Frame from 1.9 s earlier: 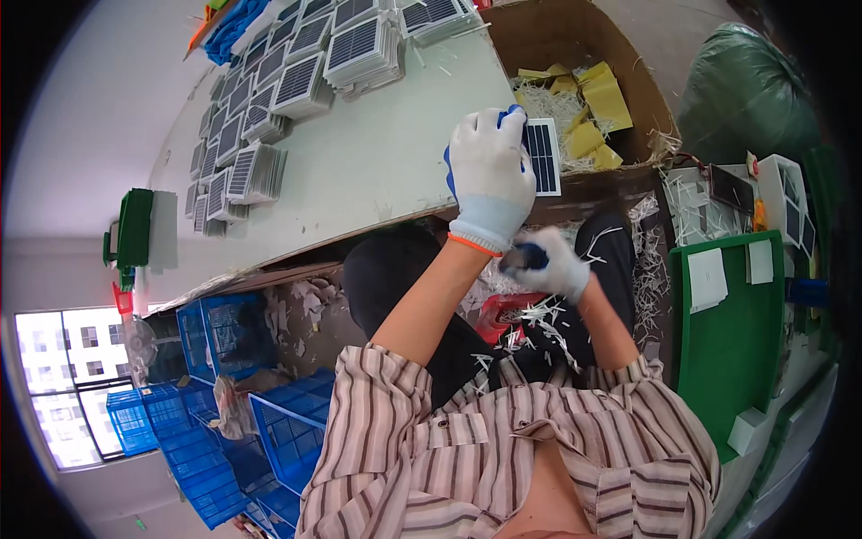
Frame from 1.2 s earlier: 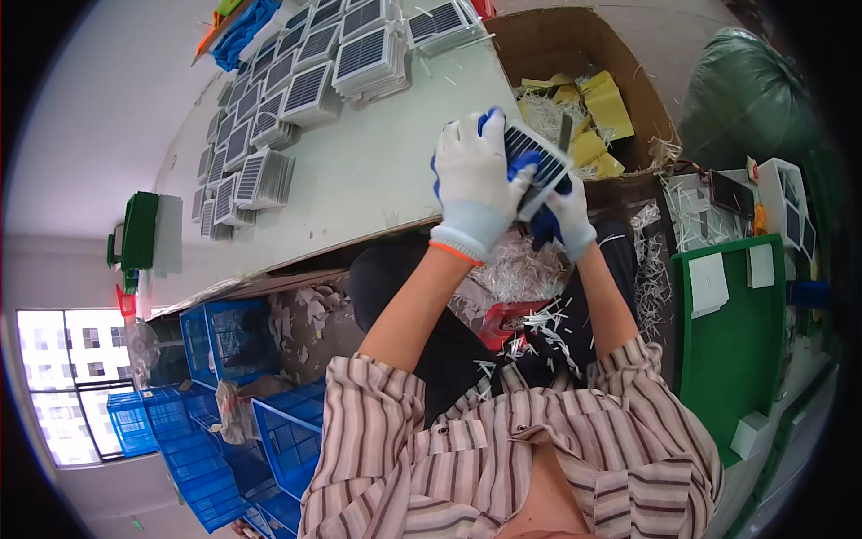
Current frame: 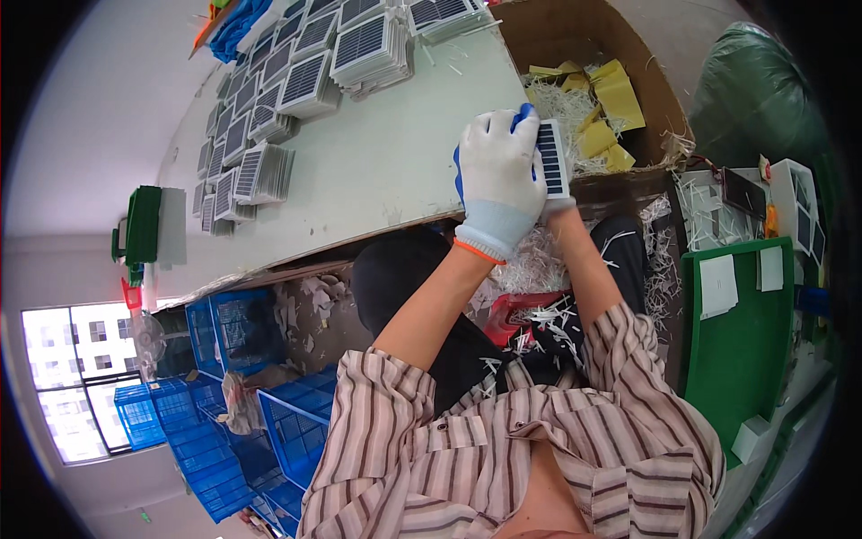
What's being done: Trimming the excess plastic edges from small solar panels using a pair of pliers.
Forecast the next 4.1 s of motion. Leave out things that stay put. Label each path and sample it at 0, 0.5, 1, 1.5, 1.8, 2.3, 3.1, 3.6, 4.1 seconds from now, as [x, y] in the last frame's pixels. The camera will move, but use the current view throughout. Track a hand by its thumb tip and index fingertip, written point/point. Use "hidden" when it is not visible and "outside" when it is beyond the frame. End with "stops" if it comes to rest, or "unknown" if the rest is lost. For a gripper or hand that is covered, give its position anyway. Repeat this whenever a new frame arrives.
black-handled utility knife: [585, 213] [605, 206] [742, 257] [655, 251] [675, 233] [675, 235] [636, 247] [628, 249] [628, 255]
small solar panel: [543, 159] [562, 184] [710, 274] hidden hidden hidden hidden hidden hidden
stack of white face-down panels: [718, 284] [718, 284] [718, 284] [718, 284] [700, 280] [711, 287] [733, 428] [736, 428] [741, 437]
left hand: [529, 149]/[535, 114] [520, 168]/[523, 120] [605, 307]/[634, 280] [666, 297]/[664, 295] [685, 276]/[676, 276] [681, 280]/[677, 277] [633, 290]/[631, 291] [627, 291]/[625, 290] [627, 295]/[626, 294]
right hand: [516, 145]/[524, 131] [612, 199]/[608, 166] [722, 286]/[728, 282] [724, 247]/[741, 245] [703, 258]/[722, 263] [704, 290]/[700, 273] [717, 439]/[745, 421] [718, 441]/[754, 446] [729, 404]/[738, 392]

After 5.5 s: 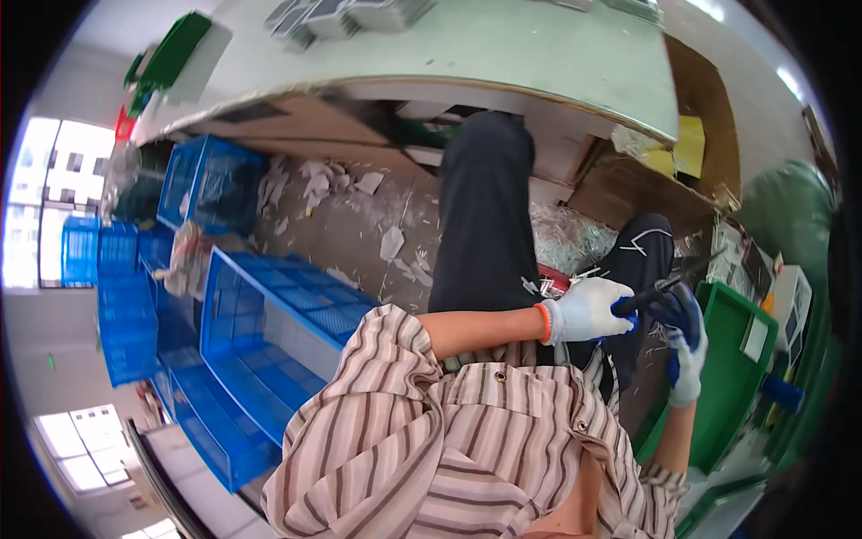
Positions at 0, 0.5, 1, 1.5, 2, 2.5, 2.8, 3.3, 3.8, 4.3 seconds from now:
black-handled utility knife: [649, 295] [696, 225] [741, 130] [749, 113] [748, 114] [735, 116] [719, 106] [649, 62] [621, 67] [621, 67]
new blue-coated work glove: hidden hidden hidden hidden hidden [426, 194] [426, 196] [426, 196] [472, 191] [538, 273]
left hand: [631, 327]/[624, 317] [548, 281]/[548, 246] [527, 148]/[524, 142] [562, 133]/[561, 126] [511, 157]/[512, 149] [413, 218]/[423, 227] [398, 217]/[410, 238] [413, 221]/[417, 242] [464, 202]/[470, 245] [451, 156]/[532, 150]
right hand: [679, 329]/[675, 289] [719, 213]/[692, 206] [725, 114]/[721, 103] [726, 127]/[721, 124] [727, 121]/[719, 119] [723, 122]/[714, 111] [701, 110]/[700, 94] [656, 77]/[652, 53] [561, 194]/[549, 137] [560, 304]/[564, 274]

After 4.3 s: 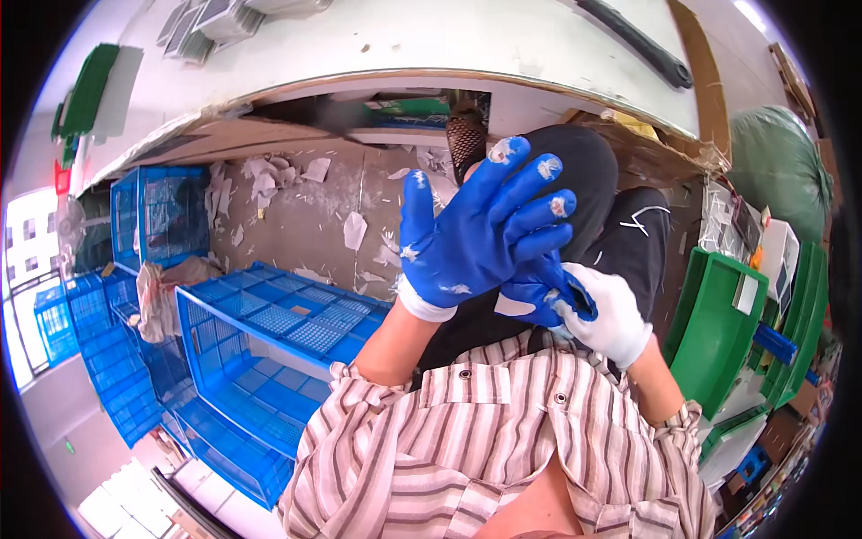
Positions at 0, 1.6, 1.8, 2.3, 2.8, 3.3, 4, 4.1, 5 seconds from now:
new blue-coated work glove: [539, 290] [609, 224] stops
worn-out blue-coated work glove: hidden [549, 195] [583, 203] [636, 225] [707, 186] [695, 247] [702, 239] [698, 237] hidden
left hand: [416, 173]/[517, 145] [615, 216]/[579, 127] [622, 189]/[616, 140] [639, 248]/[654, 211] [569, 221]/[637, 222] [552, 183]/[621, 195] [591, 203]/[639, 201] [585, 201]/[634, 201] [455, 203]/[535, 225]
right hand: [560, 306]/[560, 273] [593, 272]/[582, 262] [601, 265]/[595, 249] [676, 169]/[683, 145] [750, 178]/[752, 171] [742, 210]/[741, 199] [741, 220]/[735, 205] [735, 218]/[731, 202] [711, 154]/[723, 132]

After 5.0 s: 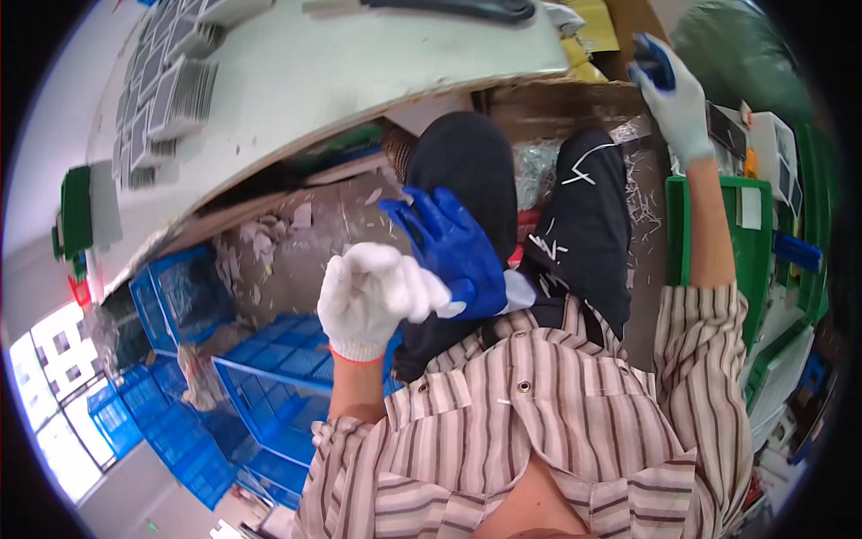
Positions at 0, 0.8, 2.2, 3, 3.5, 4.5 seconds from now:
new blue-coated work glove: [458, 256] [491, 237] [510, 220] [497, 209] [493, 195] [491, 192]
left hand: [327, 262]/[394, 258] [481, 261]/[478, 274] [483, 213]/[498, 224] [469, 212]/[496, 234] [485, 226]/[492, 203] [488, 171]/[502, 162]
right hand: [640, 72]/[644, 41] [569, 304]/[562, 274] [518, 274]/[511, 241] [531, 254]/[526, 231] [511, 270]/[504, 249] [488, 267]/[498, 253]

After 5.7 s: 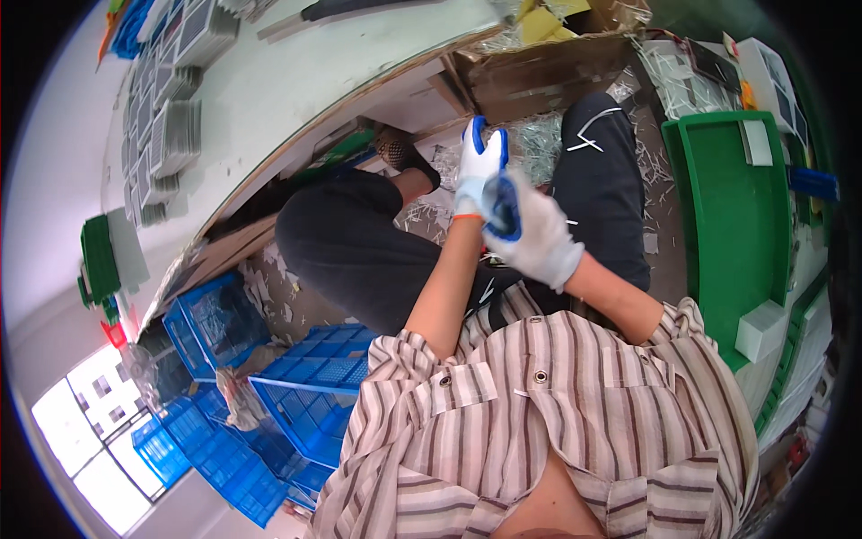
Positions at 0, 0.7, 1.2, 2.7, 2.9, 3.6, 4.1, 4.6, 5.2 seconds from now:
black-handled utility knife: [347, 5] [347, 5] [347, 5] [347, 5] outside [347, 34] [228, 76] [225, 82] [261, 48]
stack of small solar panels: [175, 137] [175, 137] [175, 137] [175, 137] [175, 137] [175, 137] [188, 126] [190, 129] [227, 101]
left hand: [505, 135]/[490, 115] [521, 177]/[512, 161] [548, 165]/[549, 145] [431, 177]/[453, 171] [438, 185]/[463, 192] [194, 175]/[199, 167] [195, 161]/[203, 152] [200, 154]/[206, 143] [226, 104]/[219, 106]
right hand: [496, 224]/[504, 188] [509, 200]/[506, 183] [475, 247]/[475, 235] [449, 147]/[431, 112] [395, 13]/outside [348, 52]/[347, 53] [236, 89]/[230, 90] [242, 94]/[238, 99] [248, 67]/[264, 67]

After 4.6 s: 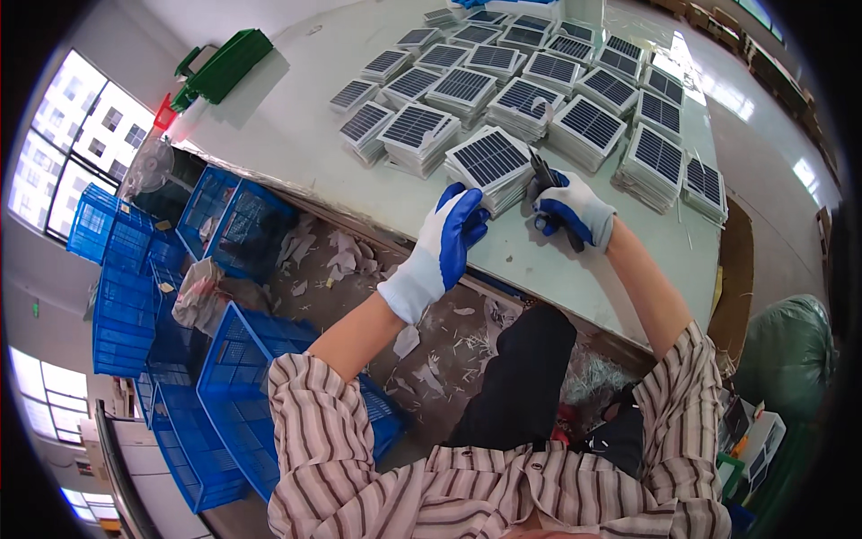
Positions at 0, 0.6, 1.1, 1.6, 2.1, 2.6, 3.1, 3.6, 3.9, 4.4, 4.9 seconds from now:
black-handled utility knife: [548, 182] [594, 208] [636, 235] [705, 349] [690, 369] [685, 375] [673, 366] [680, 354] [615, 396] [618, 395] hidden
stack of small solar panels: [490, 168] [526, 189] [562, 202] [574, 217] [595, 228] stops
small solar panel: hidden hidden hidden hidden [628, 221] [680, 327] [680, 337] [688, 349] stops
left hand: [471, 193]/[477, 187] [518, 183]/[496, 160] [577, 223]/[581, 169] [615, 280]/[616, 212] [620, 248]/[631, 210] [645, 347]/[679, 337] [677, 337]/[696, 313] [690, 337]/[705, 323] stops
right hand: [541, 202]/[533, 198] [576, 206]/[572, 208] [623, 251]/[620, 243] [716, 349]/[692, 341] [684, 392]/[672, 381] [682, 391]/[667, 385] [660, 362]/[657, 369] [661, 354]/[662, 350] [616, 395]/[623, 389] [616, 397]/[617, 396] [652, 309]/[661, 305]

